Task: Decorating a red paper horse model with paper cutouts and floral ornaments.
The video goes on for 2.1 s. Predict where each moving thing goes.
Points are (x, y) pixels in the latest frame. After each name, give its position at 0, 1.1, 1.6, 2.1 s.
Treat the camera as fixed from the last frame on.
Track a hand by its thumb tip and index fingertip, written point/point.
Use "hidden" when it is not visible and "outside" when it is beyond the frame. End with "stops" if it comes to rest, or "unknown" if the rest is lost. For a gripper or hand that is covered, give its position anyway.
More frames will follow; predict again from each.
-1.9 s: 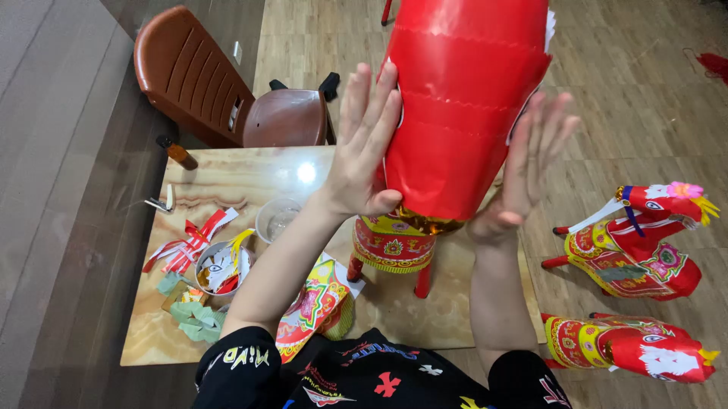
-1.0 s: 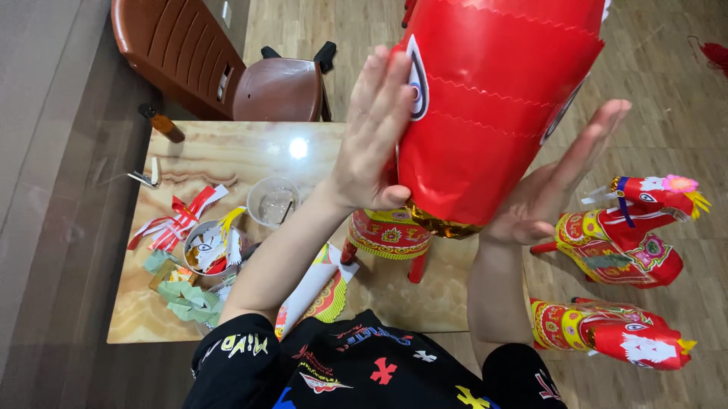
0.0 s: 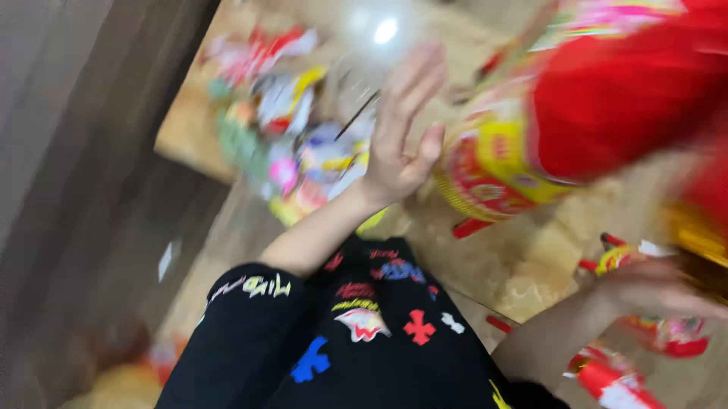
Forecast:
wooden glue brush: (357, 115) (357, 115) (352, 108) (367, 134)
right hand: (696, 277)/(692, 244) (331, 96)/(327, 93) (325, 118)/(331, 109) (352, 140)/(356, 136)

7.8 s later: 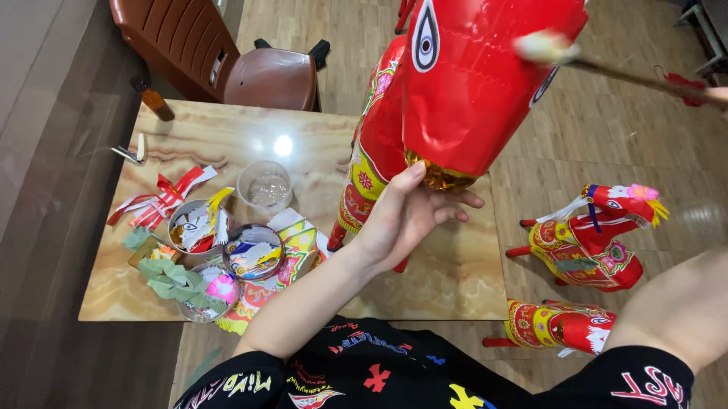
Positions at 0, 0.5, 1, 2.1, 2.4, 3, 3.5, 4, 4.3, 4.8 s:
large red paper horse: (427, 114) (443, 110) (475, 247) stops
white fringed paper cutout: hidden hidden hidden hidden hidden (173, 244) (221, 214) (352, 231) (492, 211) (528, 135)
left hand: (419, 163)/(465, 166) (421, 163)/(467, 164) (390, 208)/(419, 195) unknown

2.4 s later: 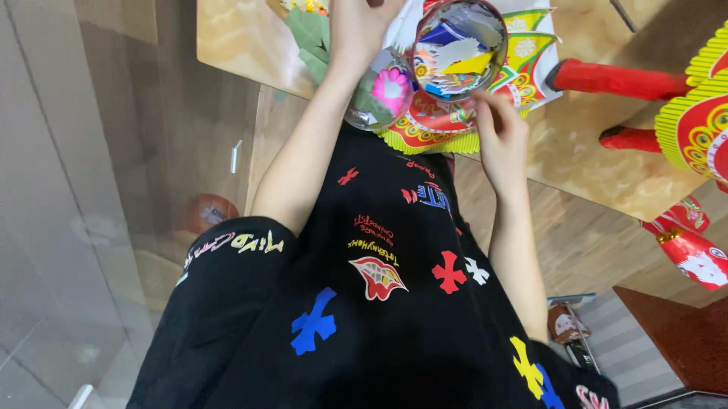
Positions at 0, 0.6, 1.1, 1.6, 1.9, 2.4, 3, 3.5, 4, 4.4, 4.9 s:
white fringed paper cutout: hidden (337, 25) (499, 89) outside outside outside outside outside outside outside outside
right hand: (478, 104)/(473, 94) outside/(458, 3) (527, 72)/(531, 47) outside outside unknown

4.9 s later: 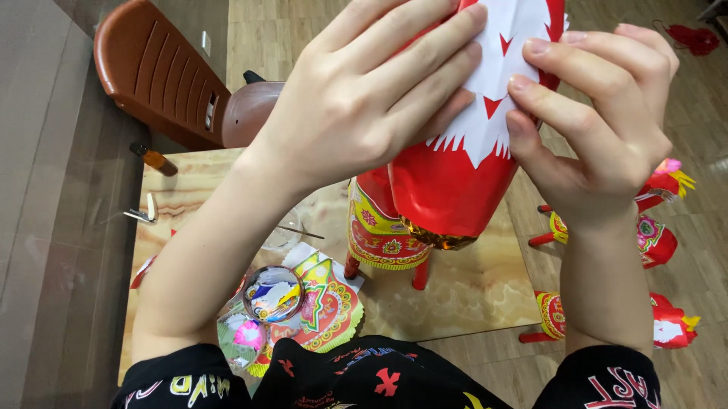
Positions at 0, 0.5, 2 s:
white fringed paper cutout: (498, 74) (501, 70) (479, 66)
left hand: (428, 92)/(451, 46) (424, 100)/(444, 70) (425, 95)/(438, 57)
right hand: (515, 111)/(518, 89) (488, 142)/(500, 125) (507, 114)/(520, 87)

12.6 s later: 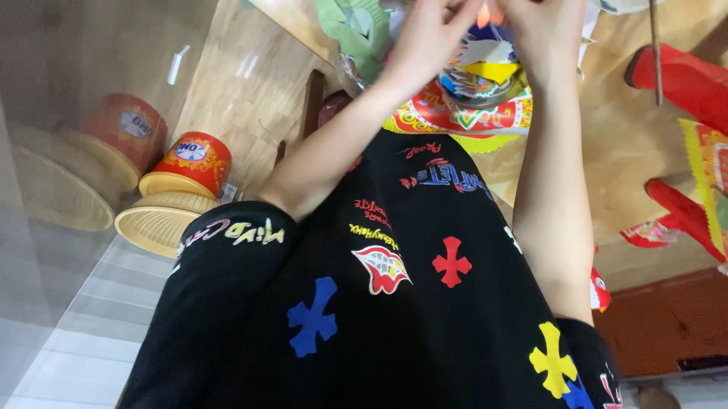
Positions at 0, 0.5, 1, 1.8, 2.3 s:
small orange paper ornament: (489, 15) (445, 20) (473, 26) (418, 60) (412, 145)
left hand: (476, 3)/(476, 5) (432, 6)/(431, 13) unknown
right hand: outside (460, 6)/(456, 7) (495, 5)/(493, 24) outside unknown

